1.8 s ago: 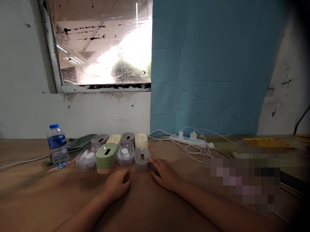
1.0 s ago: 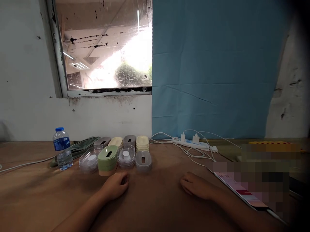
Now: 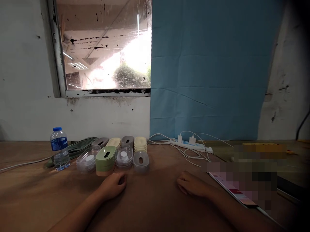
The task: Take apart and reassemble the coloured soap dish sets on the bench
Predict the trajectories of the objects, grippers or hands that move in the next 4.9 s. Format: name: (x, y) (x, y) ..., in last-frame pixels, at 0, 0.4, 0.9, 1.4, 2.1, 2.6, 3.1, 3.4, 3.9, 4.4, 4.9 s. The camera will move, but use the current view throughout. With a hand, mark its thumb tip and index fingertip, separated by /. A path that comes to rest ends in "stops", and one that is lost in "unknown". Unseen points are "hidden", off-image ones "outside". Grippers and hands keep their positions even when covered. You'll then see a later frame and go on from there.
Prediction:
cream soap dish base: (140, 140) (140, 140) (140, 140) (140, 140) (140, 137) (151, 189) (151, 192) (150, 194) (152, 205) (149, 210) (150, 206)
grey slotted soap dish insert: (141, 160) (141, 160) (141, 160) (141, 160) (141, 160) (141, 160) (139, 160) (153, 160) (152, 188) (149, 195) (150, 191)
left hand: (123, 182)/(123, 185) (123, 183)/(123, 185) (124, 182)/(123, 185) (124, 182)/(123, 185) (124, 183)/(123, 185) (129, 178)/(133, 174) (137, 205)/(144, 196) (134, 197)/(141, 183) (137, 203)/(143, 181) (133, 214)/(143, 201) (123, 163)/(126, 159)
right hand: (178, 182)/(187, 195) (178, 182)/(186, 195) (178, 181)/(186, 195) (173, 179)/(177, 189) (140, 142)/(140, 140) (174, 195)/(167, 194) (136, 171)/(139, 163) (159, 172)/(155, 163) (172, 199)/(156, 190) (172, 227)/(152, 183) (167, 215)/(152, 178)

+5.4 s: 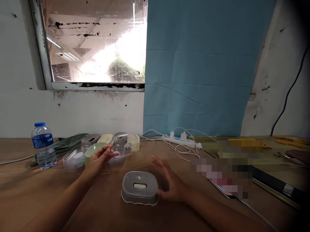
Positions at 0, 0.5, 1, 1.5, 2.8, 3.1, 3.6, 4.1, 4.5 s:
grey slotted soap dish insert: (140, 187) (140, 187) (140, 187) (140, 188) (139, 188) (139, 188) (164, 155) (161, 143) (162, 143)
clear soap dish lid: (122, 147) (140, 173) (140, 179) (140, 182) (139, 182) (139, 182) (165, 151) (162, 140) (162, 140)
left hand: (110, 149)/(112, 147) (120, 167)/(121, 168) (123, 171)/(124, 177) (125, 173)/(127, 173) (126, 204)/(131, 175) (127, 204)/(132, 175) (123, 181)/(126, 177) (122, 180)/(126, 179) (122, 181)/(126, 180)
right hand: (157, 192)/(154, 158) (153, 192)/(148, 169) (154, 193)/(147, 170) (157, 204)/(148, 175) (157, 205)/(149, 178) (159, 206)/(150, 178) (168, 163)/(170, 151) (163, 149)/(163, 142) (147, 147)/(145, 138)

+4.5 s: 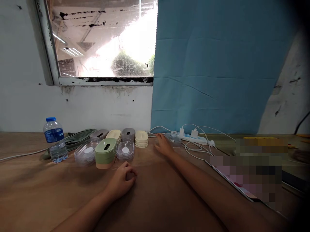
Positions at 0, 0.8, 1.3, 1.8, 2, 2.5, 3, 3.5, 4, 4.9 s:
cream soap dish base: (141, 135) (147, 160) (157, 184) (160, 189) (160, 189) (160, 195) (158, 196) stops
green slotted soap dish insert: (106, 148) (106, 148) (110, 146) (123, 140) (157, 170) (157, 181) stops
clear soap dish lid: (125, 150) (125, 150) (125, 150) (125, 150) (125, 150) (125, 150) (125, 150) (127, 149) (125, 150) (136, 149)
left hand: (134, 178)/(138, 177) (125, 163)/(131, 160) (112, 154)/(111, 145) (123, 156)/(123, 146) (145, 189)/(152, 178) (145, 195)/(153, 183) (140, 180)/(148, 172) (120, 158)/(126, 156) (121, 158)/(125, 157) (127, 155)/(126, 153)
right hand: (156, 144)/(154, 134) (162, 170)/(158, 165) (175, 178)/(165, 178) (176, 173)/(166, 163) (178, 177)/(176, 152) (174, 200)/(159, 172) (177, 205)/(159, 175) (178, 203)/(160, 177) (179, 202)/(161, 179) (172, 183)/(168, 156)

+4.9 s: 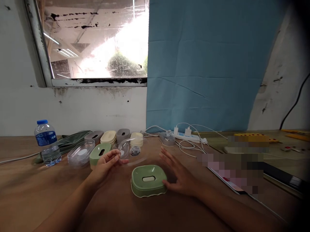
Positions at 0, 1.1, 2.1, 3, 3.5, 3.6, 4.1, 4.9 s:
cream soap dish base: (149, 194) (149, 194) (150, 203) (150, 207) (150, 208) (150, 208) (151, 208) (149, 198)
green slotted soap dish insert: (149, 180) (149, 180) (150, 189) (150, 191) (150, 192) (151, 192) (151, 192) (149, 185)
clear soap dish lid: (128, 149) (147, 174) (149, 180) (149, 183) (149, 185) (149, 185) (149, 185) (149, 178)
left hand: (119, 156)/(119, 153) (133, 173)/(137, 166) (134, 178)/(138, 172) (134, 201)/(141, 179) (133, 209)/(140, 179) (132, 209)/(139, 180) (133, 209)/(140, 180) (133, 197)/(140, 173)
right hand: (163, 181)/(159, 155) (164, 188)/(154, 167) (171, 208)/(157, 176) (170, 212)/(155, 179) (171, 215)/(154, 183) (171, 215)/(154, 183) (171, 214)/(155, 182) (166, 205)/(152, 176)

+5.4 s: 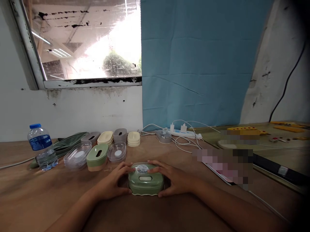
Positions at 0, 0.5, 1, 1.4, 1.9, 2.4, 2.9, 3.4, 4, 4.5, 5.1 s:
cream soap dish base: (145, 194) (147, 188) hidden hidden hidden hidden hidden hidden hidden hidden hidden
green slotted soap dish insert: (146, 181) (148, 177) (154, 132) (163, 131) stops
clear soap dish lid: (145, 174) (148, 170) (156, 129) (164, 128) stops
left hand: (130, 194)/(136, 172) (124, 174)/(128, 159) (119, 169)/(122, 162) (119, 171)/(123, 165) (120, 172)/(124, 168) (120, 173)/(124, 168) (121, 174)/(125, 169) (121, 173)/(125, 169) (121, 173)/(125, 170) (121, 173)/(125, 170) (111, 161)/(113, 160)
right hand: (164, 200)/(149, 173) (163, 195)/(152, 168) (153, 136)/(157, 128) (161, 135)/(166, 128) (162, 138)/(165, 129) (161, 138)/(166, 128) (162, 140)/(167, 129) (159, 138)/(170, 126) (199, 160)/(204, 149) (189, 159)/(187, 147) (132, 141)/(132, 139)

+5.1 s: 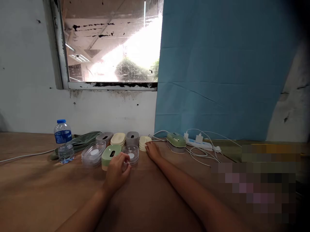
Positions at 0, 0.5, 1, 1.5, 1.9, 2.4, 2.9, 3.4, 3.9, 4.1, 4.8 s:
cream soap dish base: (144, 141) (155, 162) (164, 190) (169, 203) (168, 203) (168, 204) (165, 205) (165, 205) (165, 205) (165, 205) (165, 208)
green slotted soap dish insert: (111, 154) (111, 152) (129, 146) (165, 186) (165, 187) (166, 189) (164, 189) (164, 189) (164, 189) (164, 189) (166, 193)
clear soap dish lid: (131, 154) (131, 154) (131, 154) (131, 154) (131, 154) (131, 154) (132, 154) (136, 148) (164, 171) (165, 175) (166, 185)
left hand: (127, 163)/(129, 162) (118, 162)/(118, 156) (131, 163)/(133, 155) (153, 204)/(163, 195) (155, 202)/(165, 194) (158, 217)/(169, 201) (126, 163)/(131, 161) (130, 155)/(128, 151) (146, 172)/(147, 169) (147, 174)/(147, 173) (148, 186)/(151, 175)
right hand: (144, 145)/(144, 144) (172, 169)/(167, 168) (180, 183)/(173, 176) (186, 212)/(167, 176) (185, 207)/(167, 173) (189, 216)/(167, 178) (190, 217)/(168, 178) (177, 195)/(168, 165) (178, 190)/(172, 165) (180, 194)/(172, 166) (185, 212)/(171, 180)

